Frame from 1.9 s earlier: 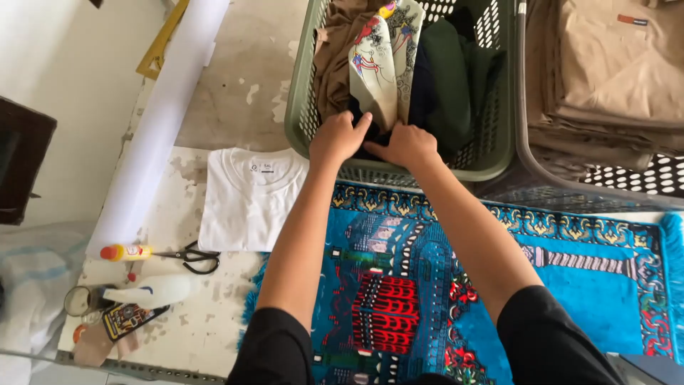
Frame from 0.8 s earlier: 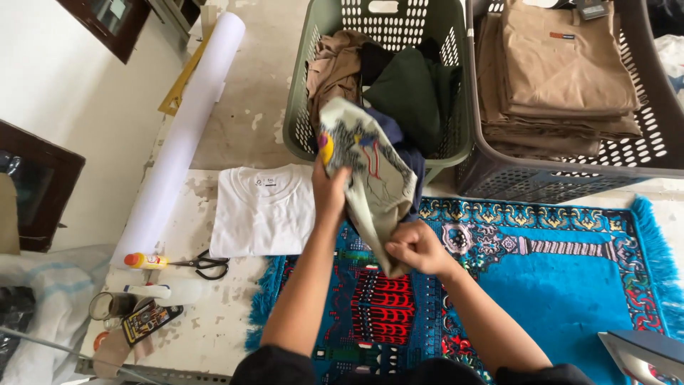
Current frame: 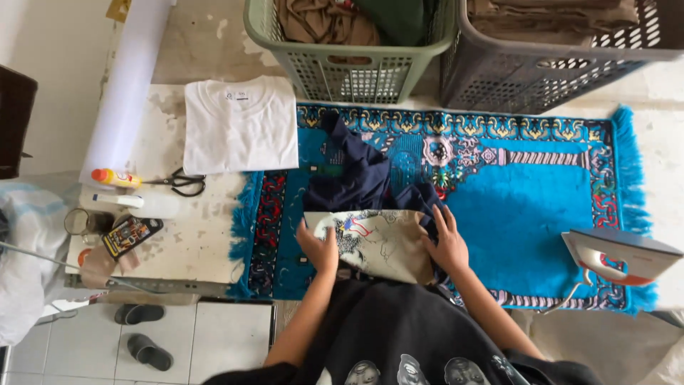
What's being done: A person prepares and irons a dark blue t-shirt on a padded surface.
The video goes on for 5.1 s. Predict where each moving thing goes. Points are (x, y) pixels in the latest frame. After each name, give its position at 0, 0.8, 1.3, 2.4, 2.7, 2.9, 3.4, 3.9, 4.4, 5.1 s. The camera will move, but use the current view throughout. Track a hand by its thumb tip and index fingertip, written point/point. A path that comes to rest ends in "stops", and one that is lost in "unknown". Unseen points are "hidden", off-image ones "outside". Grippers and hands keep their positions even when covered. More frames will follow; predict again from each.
dark blue t-shirt with cream print: (369, 209) (370, 228) (374, 226) (400, 172) (396, 178) (389, 196) (398, 215) (403, 169) (406, 165) (412, 191)
left hand: (331, 229)/(302, 219) (291, 263)/(280, 269) (323, 255)/(304, 253) (286, 266)/(272, 257) (230, 254)/(228, 251) (206, 290)/(203, 289) (260, 294)/(273, 296) (269, 195)/(270, 188) (277, 227)/(269, 216) (249, 277)/(248, 277)
right hand: (424, 240)/(434, 205) (483, 300)/(484, 286) (442, 276)/(442, 246) (478, 234)/(489, 204) (489, 217)/(484, 212) (532, 256)/(529, 248) (507, 314)/(501, 322) (537, 197)/(536, 194) (553, 250)/(565, 239) (561, 285)/(570, 288)

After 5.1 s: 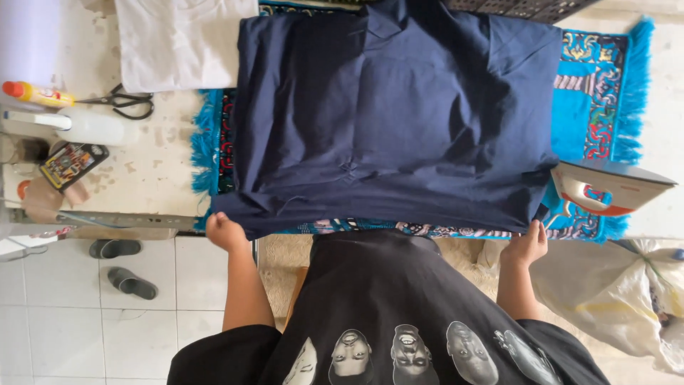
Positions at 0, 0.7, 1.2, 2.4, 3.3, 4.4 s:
dark blue t-shirt with cream print: (395, 120) (393, 127) (389, 130) (391, 78) (392, 130) (391, 124)
left hand: (219, 212)/(219, 212) (235, 213)/(215, 206) (264, 207)/(261, 204) (199, 146)/(177, 110) (231, 217)/(229, 226) (315, 172)/(308, 147)
right hand: (537, 218)/(545, 221) (527, 225)/(531, 241) (488, 222)/(500, 222) (605, 147)/(597, 136) (529, 220)/(544, 233) (463, 172)/(479, 145)

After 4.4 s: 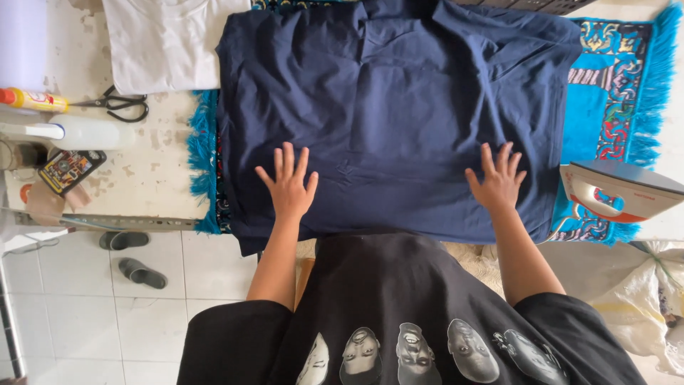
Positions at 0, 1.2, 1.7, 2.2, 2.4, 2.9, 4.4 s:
dark blue t-shirt with cream print: (393, 123) (390, 146) (387, 134) (397, 92) (405, 47) (382, 88) (386, 127)
left hand: (314, 175)/(307, 150) (259, 246)/(251, 245) (264, 230)/(269, 229) (205, 133)/(227, 128) (134, 47)/(161, 17) (218, 148)/(226, 148) (228, 245)/(227, 245)
right hand: (468, 173)/(486, 144) (543, 235)/(532, 233) (540, 233)/(533, 233) (606, 131)/(588, 123) outside (558, 162)/(554, 153) (498, 217)/(518, 206)

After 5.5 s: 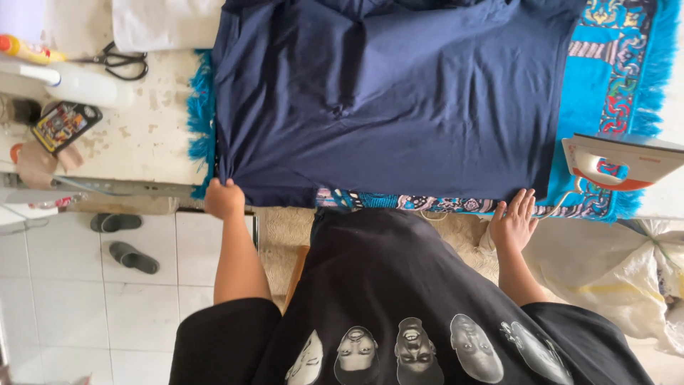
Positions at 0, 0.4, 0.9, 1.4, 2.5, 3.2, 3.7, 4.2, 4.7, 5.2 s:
dark blue t-shirt with cream print: (390, 94) (390, 96) (395, 92) (394, 87) (395, 80) (390, 93) stops
white spray bottle: (68, 82) (68, 82) (68, 82) (68, 82) (68, 82) (68, 82) (68, 82) (68, 82) (72, 81) (262, 124)
left hand: (227, 179)/(221, 182) (261, 143)/(247, 122) (280, 117)/(267, 103) outside (324, 118)/(323, 94) (240, 174)/(212, 170) (228, 189)/(227, 187) (219, 162)/(210, 160) (81, 66)/(44, 79) (283, 144)/(249, 121)
right hand: (503, 203)/(523, 190) (490, 171)/(519, 154) (480, 145)/(494, 138) (490, 7)/outside (428, 135)/(436, 107) (530, 187)/(556, 188) (534, 202)/(549, 191) (462, 182)/(469, 173) (341, 166)/(337, 154) (328, 183)/(349, 126)

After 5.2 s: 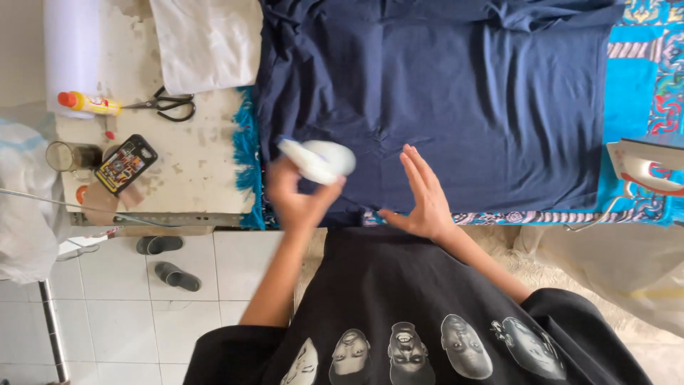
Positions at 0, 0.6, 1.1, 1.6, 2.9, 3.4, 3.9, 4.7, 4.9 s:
white spray bottle: (321, 161) (539, 238) (555, 241) (554, 235) (504, 241) (468, 239) (442, 242) (511, 259) (508, 264)
left hand: (339, 178)/(307, 160) (435, 224)/(440, 199) (397, 222)/(399, 190) (379, 217)/(377, 187) (346, 227)/(337, 201) (305, 216)/(288, 203) (286, 216)/(277, 209) (293, 215)/(282, 210) (299, 215)/(282, 208)
right hand: (380, 210)/(402, 154) (522, 232)/(535, 213) (547, 230)/(555, 223) (543, 222)/(555, 215) (495, 229)/(502, 225) (452, 233)/(457, 227) (425, 244)/(429, 236) (492, 255)/(496, 251) (491, 257)/(497, 250)

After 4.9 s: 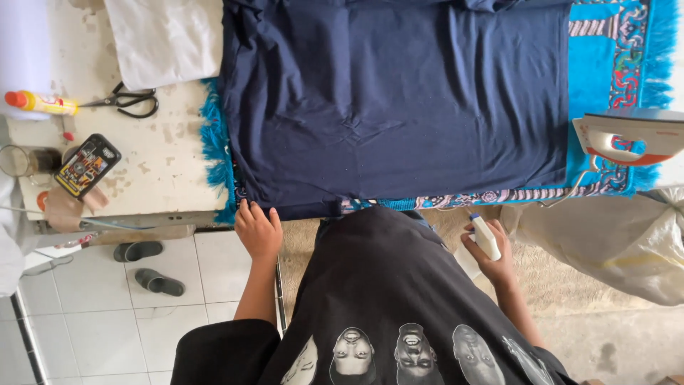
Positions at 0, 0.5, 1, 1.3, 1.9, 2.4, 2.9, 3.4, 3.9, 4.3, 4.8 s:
white spray bottle: (478, 244) (492, 237) (536, 234) (505, 232) (431, 208) (378, 211) (360, 222) (360, 224) (373, 223) (386, 229) (419, 228)
left hand: (272, 209)/(253, 203) (313, 202)/(298, 188) (322, 197)/(310, 184) (321, 200)/(309, 185) (294, 207)/(279, 198) (314, 200)/(317, 193) (344, 198)/(355, 197) (357, 199)/(358, 205) (354, 193)/(364, 196) (377, 208)/(378, 205) (380, 183)/(391, 207)
right hand: (462, 238)/(467, 231) (473, 232)/(489, 214) (520, 222)/(540, 213) (482, 233)/(495, 215) (412, 210)/(422, 199) (360, 215)/(368, 201) (344, 228)/(352, 209) (352, 227)/(358, 215) (357, 225)/(366, 209) (369, 236)/(378, 219) (404, 226)/(417, 217)

